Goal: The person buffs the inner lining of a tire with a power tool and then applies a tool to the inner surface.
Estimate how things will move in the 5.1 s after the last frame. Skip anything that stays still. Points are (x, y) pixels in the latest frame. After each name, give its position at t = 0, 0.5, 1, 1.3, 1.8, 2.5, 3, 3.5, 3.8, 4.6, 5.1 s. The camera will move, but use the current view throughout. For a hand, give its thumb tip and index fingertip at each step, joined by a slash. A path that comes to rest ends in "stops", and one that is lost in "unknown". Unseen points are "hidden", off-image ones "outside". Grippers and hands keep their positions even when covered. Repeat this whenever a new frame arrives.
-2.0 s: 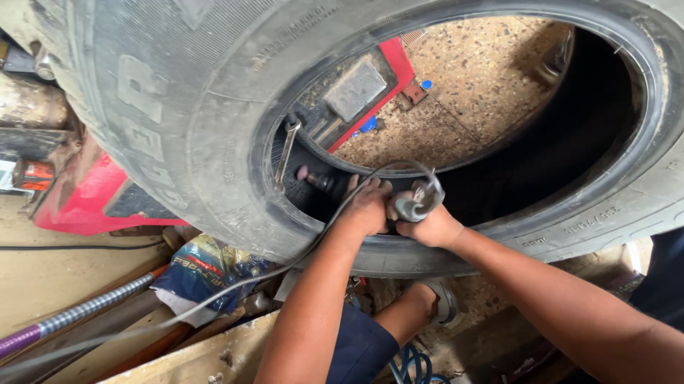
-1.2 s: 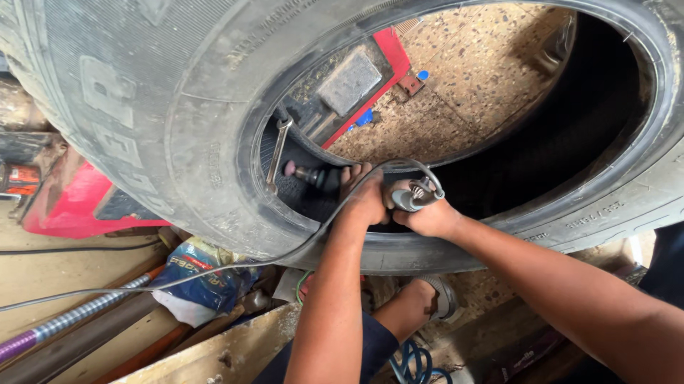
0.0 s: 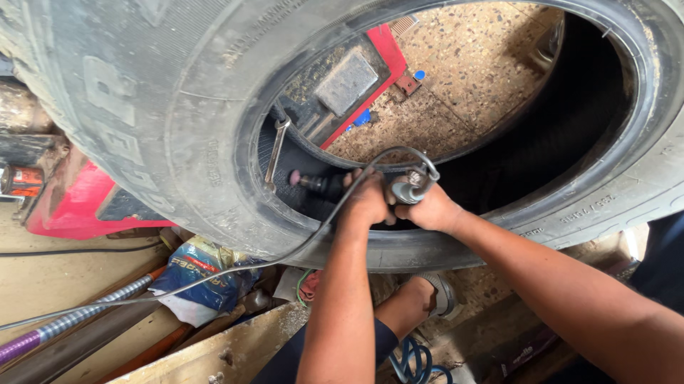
corded power drill with pink grinding stone: (383, 189) (383, 189) (383, 187) (384, 187) (390, 189) (389, 188) (391, 188) (390, 187) (400, 188) stops
left hand: (393, 224)/(382, 186) (392, 218)/(380, 178) (387, 217)/(378, 178) (388, 215)/(379, 179) (399, 219)/(387, 179) (397, 215)/(385, 177) (397, 215)/(386, 176) (400, 215)/(385, 178) (408, 217)/(397, 181) (408, 214)/(396, 177) (407, 211)/(395, 173)
right hand: (398, 214)/(393, 201) (398, 214)/(395, 201) (397, 215)/(393, 201) (397, 212)/(393, 199) (400, 214)/(398, 201) (401, 214)/(398, 201) (402, 213)/(400, 200) (402, 212)/(399, 199) (409, 213)/(406, 200) (411, 213)/(407, 200) (414, 213)/(409, 200)

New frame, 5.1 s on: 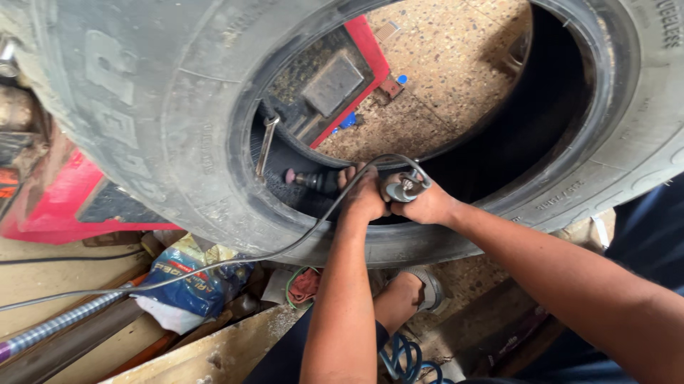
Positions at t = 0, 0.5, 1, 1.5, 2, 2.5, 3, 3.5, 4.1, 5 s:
left hand: (387, 211)/(375, 175) (397, 206)/(387, 179) (395, 196)/(388, 170) (392, 200)/(385, 169) (395, 203)/(384, 167) (397, 207)/(382, 173) (399, 207)/(384, 172) (400, 194)/(392, 168) (397, 193)/(389, 172) (359, 152)/(358, 151)
right hand: (395, 211)/(390, 198) (393, 211)/(392, 198) (396, 204)/(393, 193) (392, 205)/(391, 193) (393, 203)/(391, 190) (395, 205)/(391, 191) (400, 206)/(395, 191) (397, 207)/(395, 196) (398, 206)/(394, 198) (410, 199)/(405, 187)

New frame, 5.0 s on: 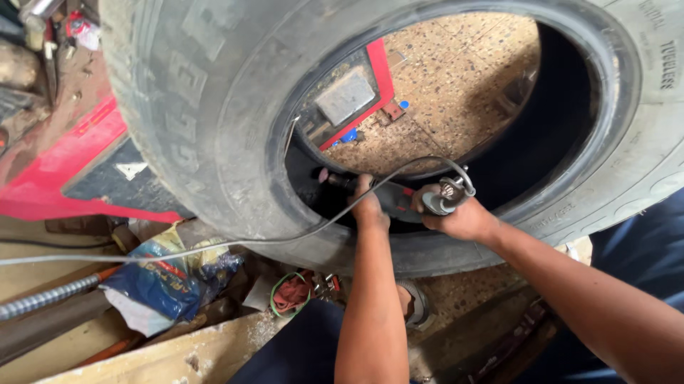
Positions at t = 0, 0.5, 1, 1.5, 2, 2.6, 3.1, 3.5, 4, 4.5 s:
left hand: (366, 173)/(363, 173) (370, 169)/(362, 171) (373, 170)/(364, 174) (369, 167)/(368, 174) (370, 168)/(370, 171) (368, 169)/(366, 176) (367, 171)/(347, 180) (369, 172)/(362, 174) (367, 173)/(354, 175) (363, 173)/(345, 176)
right hand: (424, 223)/(420, 210) (426, 219)/(423, 206) (431, 222)/(428, 209) (426, 218)/(421, 207) (424, 218)/(420, 206) (420, 217)/(415, 206) (410, 223)/(404, 208) (409, 222)/(406, 210) stops

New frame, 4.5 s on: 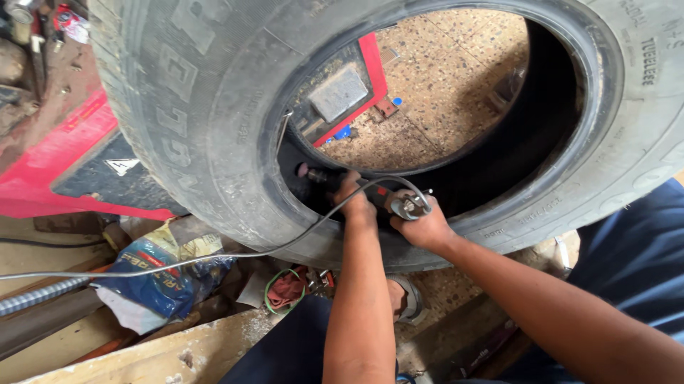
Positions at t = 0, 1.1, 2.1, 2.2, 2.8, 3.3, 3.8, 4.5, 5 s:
corded power drill with pink grinding stone: (377, 195) (373, 195) (367, 196) (367, 195) (366, 195) (372, 200) (367, 198) (363, 199) (362, 202)
left hand: (355, 172)/(338, 175) (346, 174)/(334, 188) (344, 174)/(320, 195) (343, 175)/(321, 196) (341, 179)/(320, 195) (367, 227)/(377, 202) (381, 228)/(371, 206) (382, 228)/(371, 201) (384, 230)/(369, 208)
right hand: (394, 221)/(391, 209) (391, 218)/(387, 205) (389, 216)/(387, 203) (390, 216)/(385, 202) (388, 215)/(385, 203) (386, 221)/(384, 209) (381, 217)/(380, 206) (377, 218)/(377, 206) (376, 219)/(374, 207)

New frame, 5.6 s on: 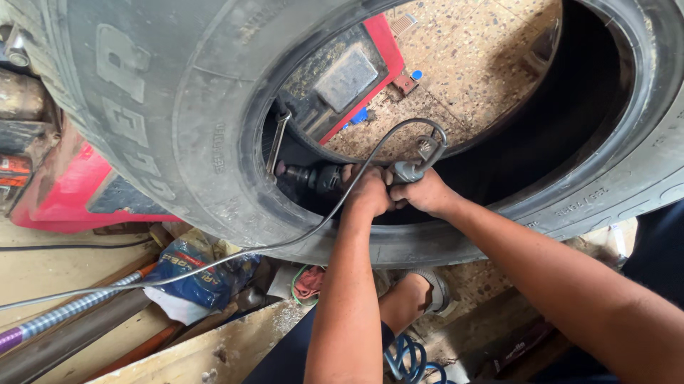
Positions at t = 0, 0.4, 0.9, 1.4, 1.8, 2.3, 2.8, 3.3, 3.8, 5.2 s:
corded power drill with pink grinding stone: (376, 177) (375, 177) (379, 177) (378, 176) (375, 175) (377, 173) (385, 172) (392, 174) (393, 172) (414, 124)
left hand: (403, 206)/(382, 179) (401, 205)/(381, 180) (405, 209)/(385, 185) (401, 207)/(386, 185) (399, 207)/(378, 177) (400, 205)/(387, 173) (413, 201)/(394, 178) (415, 201)/(397, 174) (412, 194)/(407, 167) (410, 137)/(421, 116)
right hand: (392, 196)/(388, 182) (391, 196)/(387, 180) (393, 196)/(388, 181) (391, 195)/(386, 181) (390, 195)/(385, 181) (391, 197)/(388, 182) (399, 190)/(396, 177) (402, 194)/(401, 185) (406, 195)/(403, 179) (406, 163)/(401, 141)

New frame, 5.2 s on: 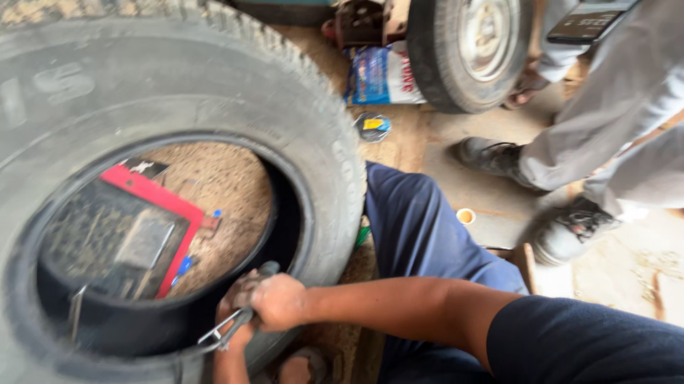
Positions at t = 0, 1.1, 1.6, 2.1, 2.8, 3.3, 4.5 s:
corded power drill with pink grinding stone: (252, 290) hidden (262, 277) (246, 309) (259, 331) (258, 345) (254, 343)
left hand: (260, 298)/(258, 279) (295, 249)/(286, 231) (256, 263)/(240, 259) (249, 295)/(237, 295) (290, 309)/(267, 295) (292, 317)/(267, 315) (290, 310)/(269, 315)
right hand: (257, 325)/(244, 311) (382, 322)/(378, 319) (424, 288)/(421, 278) (444, 273)/(443, 263) (281, 333)/(275, 325) (289, 347)/(279, 332) (276, 332)/(273, 328)

